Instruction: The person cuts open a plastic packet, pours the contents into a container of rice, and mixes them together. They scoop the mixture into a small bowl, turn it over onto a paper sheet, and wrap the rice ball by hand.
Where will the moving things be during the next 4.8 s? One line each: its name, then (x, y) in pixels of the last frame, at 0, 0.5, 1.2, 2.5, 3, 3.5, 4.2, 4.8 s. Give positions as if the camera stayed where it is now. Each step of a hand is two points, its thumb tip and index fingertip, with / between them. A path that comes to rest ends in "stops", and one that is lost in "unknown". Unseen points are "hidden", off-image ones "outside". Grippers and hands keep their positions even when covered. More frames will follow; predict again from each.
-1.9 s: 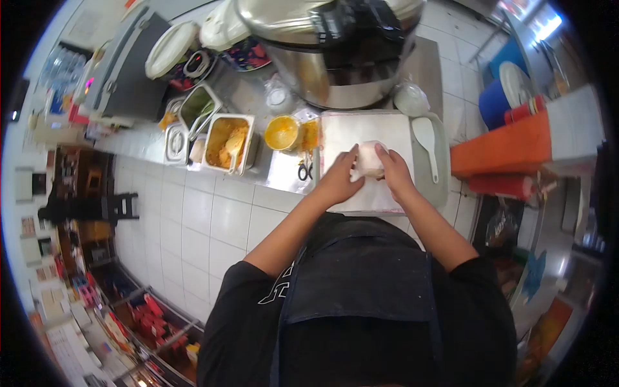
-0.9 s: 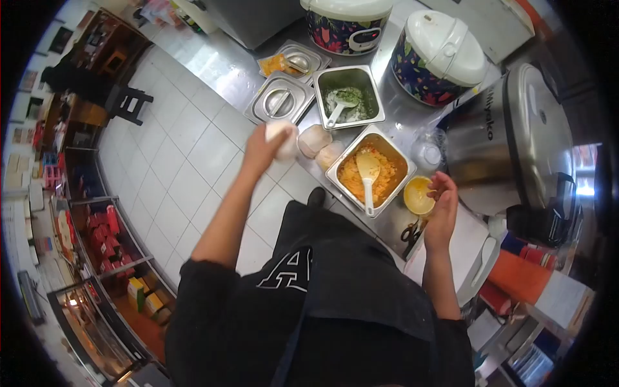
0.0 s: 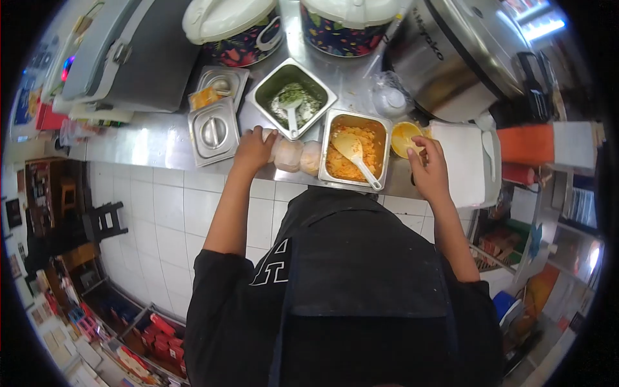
small yellow-stained bowl: (406, 139) (412, 145) (367, 155) (312, 188) (318, 189) (306, 174) (352, 147) (352, 152)
rice-stained white paddle: (351, 149) (351, 149) hidden (352, 155) (352, 174) (365, 156) (369, 144) (370, 148)
left hand: (276, 133)/(259, 133) (283, 141)/(273, 135) (330, 139)/(358, 139) (300, 167)/(307, 168) (309, 168)/(315, 168) (284, 155)/(299, 154) (327, 120)/(363, 131) (334, 122)/(359, 127)
right hand: (412, 151)/(417, 138) (434, 144)/(433, 142) (402, 136)/(393, 137) (368, 155)/(371, 155) (362, 172)/(371, 176) (388, 161)/(392, 176) (387, 168)/(391, 160) (392, 166)/(392, 167)

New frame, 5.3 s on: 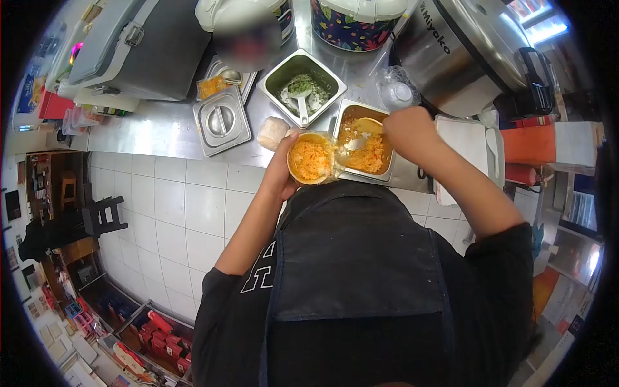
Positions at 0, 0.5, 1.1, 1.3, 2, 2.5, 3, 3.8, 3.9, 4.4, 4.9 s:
small yellow-stained bowl: (311, 159) (317, 163) (328, 161) (325, 160) (343, 141) (373, 126) (376, 116) (361, 122) (362, 122) (356, 110) (337, 108)
rice-stained white paddle: (369, 126) (363, 155) (355, 139) (357, 137) (394, 126) (401, 116) (387, 118) (379, 120) (375, 124) (366, 116) (394, 124)
left hand: (294, 133)/(315, 137) (307, 136)/(323, 143) (319, 134)/(331, 141) (313, 133)/(330, 140) (327, 111)/(350, 123) (343, 97)/(379, 107) (350, 98)/(376, 98) (337, 100)/(366, 104) (338, 99)/(367, 103) (330, 90)/(357, 89) (307, 87)/(342, 88)
right hand: (393, 133)/(397, 132) (383, 157)/(390, 157) (369, 142)/(378, 151) (372, 139)/(380, 151) (421, 138)/(424, 152) (421, 144)/(425, 137) (406, 138)/(399, 153) (406, 135)/(409, 149) (399, 137)/(402, 151) (387, 131)/(389, 151) (416, 143)/(418, 152)

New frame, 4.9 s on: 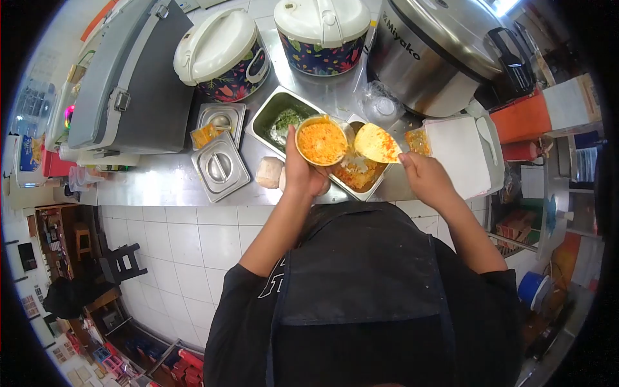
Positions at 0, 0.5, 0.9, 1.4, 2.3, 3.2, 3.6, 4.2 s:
small yellow-stained bowl: (321, 141) (320, 151) (308, 172) (302, 177) (328, 148) (343, 154) (344, 156) (332, 159)
rice-stained white paddle: (378, 144) (379, 134) (351, 169) (367, 149) (337, 149) (365, 149) (358, 156) (353, 148)
left hand: (289, 128)/(323, 121) (289, 133)/(322, 131) (279, 157)/(309, 152) (270, 162)/(303, 153) (295, 135)/(325, 125) (320, 130)/(350, 135) (316, 135)/(346, 133) (309, 136)/(339, 139)
right hand: (403, 159)/(407, 166) (404, 142)/(409, 150) (361, 169)/(372, 167) (393, 150)/(397, 155) (363, 156)/(371, 171) (395, 156)/(401, 165) (387, 159)/(392, 170) (378, 156)/(385, 169)

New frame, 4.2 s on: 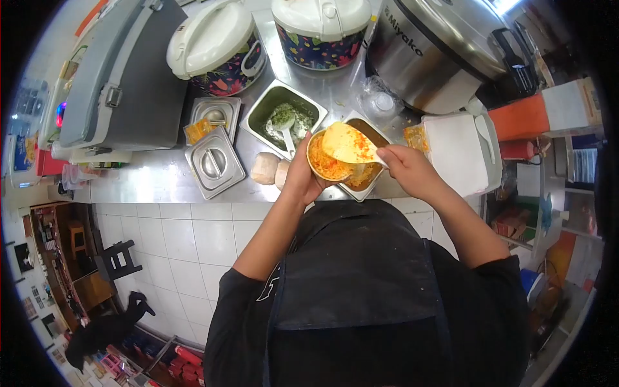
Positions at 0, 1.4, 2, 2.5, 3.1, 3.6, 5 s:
small yellow-stained bowl: (331, 156) (481, 167) (461, 156) (474, 145) (430, 149) (403, 149) (403, 149)
orange rice ball: hidden (477, 168) (472, 158) (469, 150) stops
left hand: (307, 132)/(338, 135) (454, 165)/(450, 156) (456, 188)/(450, 175) (441, 212)/(423, 199) (427, 197)/(422, 187) (449, 195)/(444, 186) (468, 175)/(459, 172)
right hand: (378, 154)/(385, 167) (491, 153)/(476, 148) (457, 166)/(460, 151) (480, 134)/(476, 131) (440, 130)/(424, 133) (480, 184)/(474, 174) (486, 176)/(484, 166)

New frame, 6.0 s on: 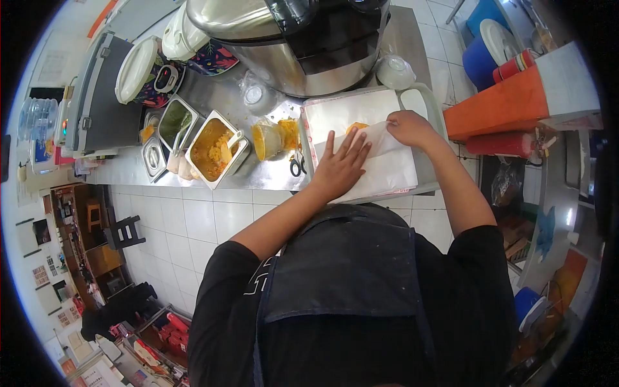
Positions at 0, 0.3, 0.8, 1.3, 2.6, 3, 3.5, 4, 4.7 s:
left hand: (363, 172)/(367, 145) (359, 161)/(359, 133) (363, 170)/(370, 147) (365, 171)/(369, 144) (366, 171)/(367, 144) (357, 164)/(363, 145) (355, 160)/(351, 141) (343, 166)/(340, 147) (336, 139)/(329, 125)
right hand: (390, 125)/(391, 126) (391, 120)/(392, 121) (379, 106)/(373, 101) (367, 116)/(360, 102) (358, 117)/(353, 110) (370, 140)/(362, 132) (380, 146)/(374, 136) (391, 156)/(384, 142) (380, 129)/(379, 113)

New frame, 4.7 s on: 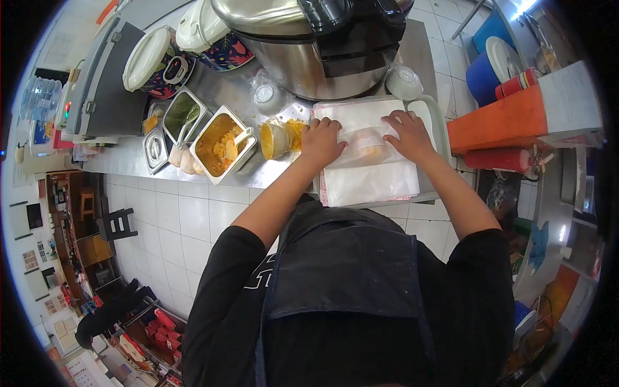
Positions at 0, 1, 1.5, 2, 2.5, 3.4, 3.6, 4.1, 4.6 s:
left hand: (344, 144)/(337, 130) (365, 165)/(369, 151) (363, 154)/(360, 146) (345, 146)/(340, 137) (352, 163)/(348, 155) (351, 152)/(348, 145) (351, 154)/(348, 143) (346, 151)/(343, 151) (356, 137)/(348, 147)
right hand: (387, 136)/(387, 122) (386, 153)/(382, 146) (388, 159)/(384, 153) (392, 143)/(394, 131) (396, 162)/(390, 155) (390, 142)/(392, 132) (389, 143)/(394, 139) (388, 140)/(394, 146) (368, 134)/(375, 145)

